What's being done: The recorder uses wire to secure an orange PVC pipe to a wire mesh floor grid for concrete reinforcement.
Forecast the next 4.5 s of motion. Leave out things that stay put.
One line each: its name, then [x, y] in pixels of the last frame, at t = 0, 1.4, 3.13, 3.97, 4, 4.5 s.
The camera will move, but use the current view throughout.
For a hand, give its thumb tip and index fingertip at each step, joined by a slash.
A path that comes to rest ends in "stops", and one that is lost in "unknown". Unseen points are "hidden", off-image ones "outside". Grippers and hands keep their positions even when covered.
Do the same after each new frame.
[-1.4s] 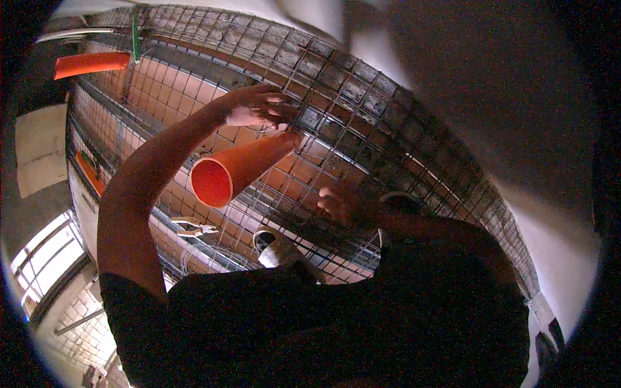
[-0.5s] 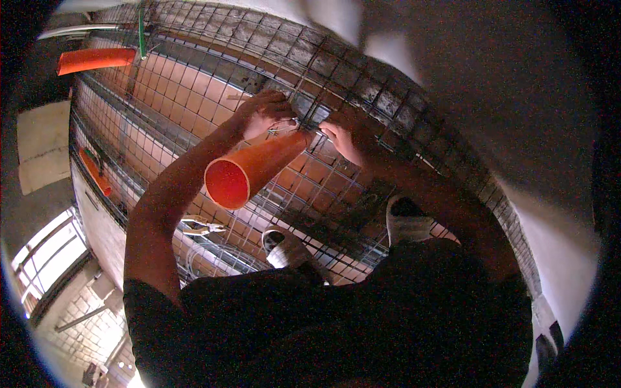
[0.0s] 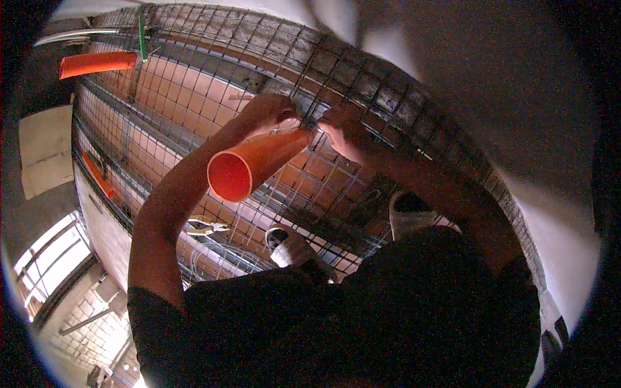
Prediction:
metal wire-tying hook: hidden hidden [338, 113] [327, 90] [326, 90] [307, 88]
short piece of tie wire: [307, 124] [297, 115] [304, 114] [307, 114] [308, 115] hidden
left hand: [292, 119]/[296, 117] [294, 105]/[286, 113] [289, 112]/[275, 109] [294, 113]/[282, 108] [295, 112]/[283, 106] [228, 222]/[227, 216]
right hand: [325, 127]/[323, 125] [337, 199]/[331, 191] [342, 120]/[339, 116] [328, 101]/[324, 102] [329, 99]/[325, 100] [322, 88]/[321, 86]

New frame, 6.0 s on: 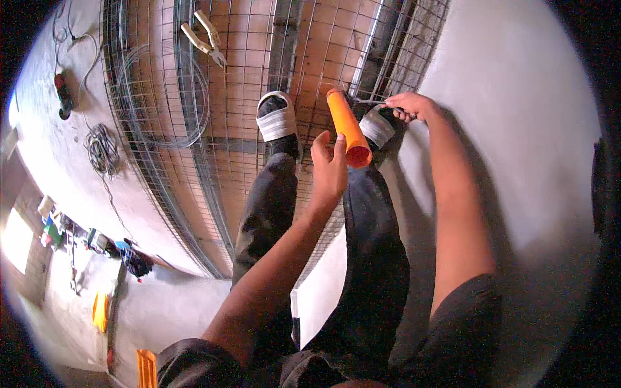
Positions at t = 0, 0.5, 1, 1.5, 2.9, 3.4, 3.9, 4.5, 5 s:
metal wire-tying hook: [378, 103] [380, 91] [378, 93] [372, 95] [374, 95] [377, 97] [374, 93] [383, 96] [390, 92]
short piece of tie wire: [348, 98] [354, 94] [355, 95] [350, 96] [349, 95] [352, 95] [357, 94] [358, 91] [358, 88]
left hand: [340, 138]/[327, 135] [341, 128]/[331, 129] [329, 123]/[322, 125] [325, 116]/[316, 119] [329, 100]/[322, 103] [330, 96]/[322, 99] [337, 97]/[335, 89] [351, 98]/[352, 97] [350, 100]/[350, 98]
right hand: [387, 102]/[384, 107] [384, 91]/[392, 100] [382, 88]/[396, 98] [382, 89]/[391, 90] [384, 98]/[387, 93] [383, 102]/[384, 100] [383, 95]/[382, 94] [380, 92]/[391, 100] [386, 82]/[395, 98]

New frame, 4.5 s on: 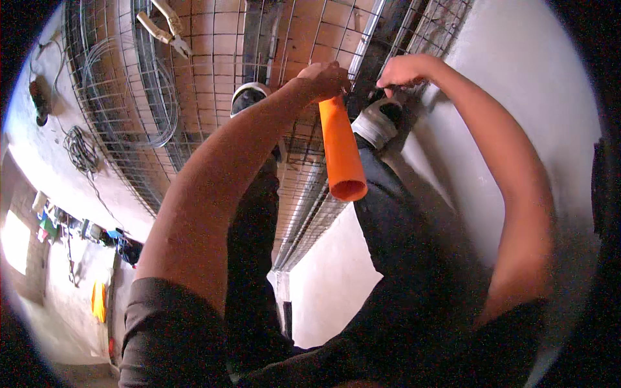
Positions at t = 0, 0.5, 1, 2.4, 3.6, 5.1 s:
metal wire-tying hook: [378, 89] [388, 84] [393, 5] [361, 13] [364, 14] [370, 16]
left hand: [338, 89]/[340, 87] [336, 91]/[337, 88] [339, 94]/[348, 94] [353, 102]/[358, 92] [352, 79]/[351, 70] [347, 92]/[355, 91]
right hand: [375, 84]/[388, 94] [383, 72]/[394, 92] [400, 21]/[409, 30] [371, 26]/[380, 24] [371, 26]/[381, 23] [381, 27]/[383, 20]

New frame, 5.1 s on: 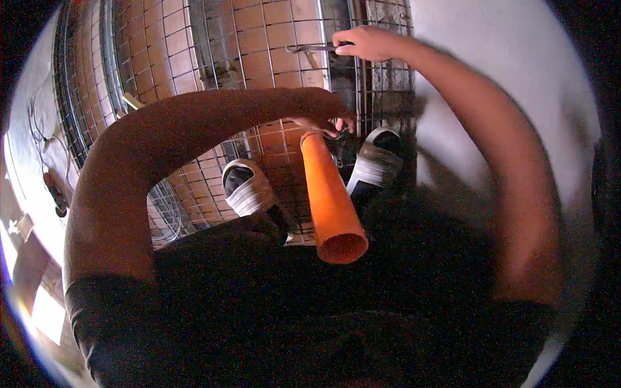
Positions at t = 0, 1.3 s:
metal wire-tying hook: [322, 48] [369, 132]
left hand: [333, 136]/[342, 132] [259, 103]/[259, 94]
right hand: [337, 52]/[338, 45] [384, 133]/[397, 126]

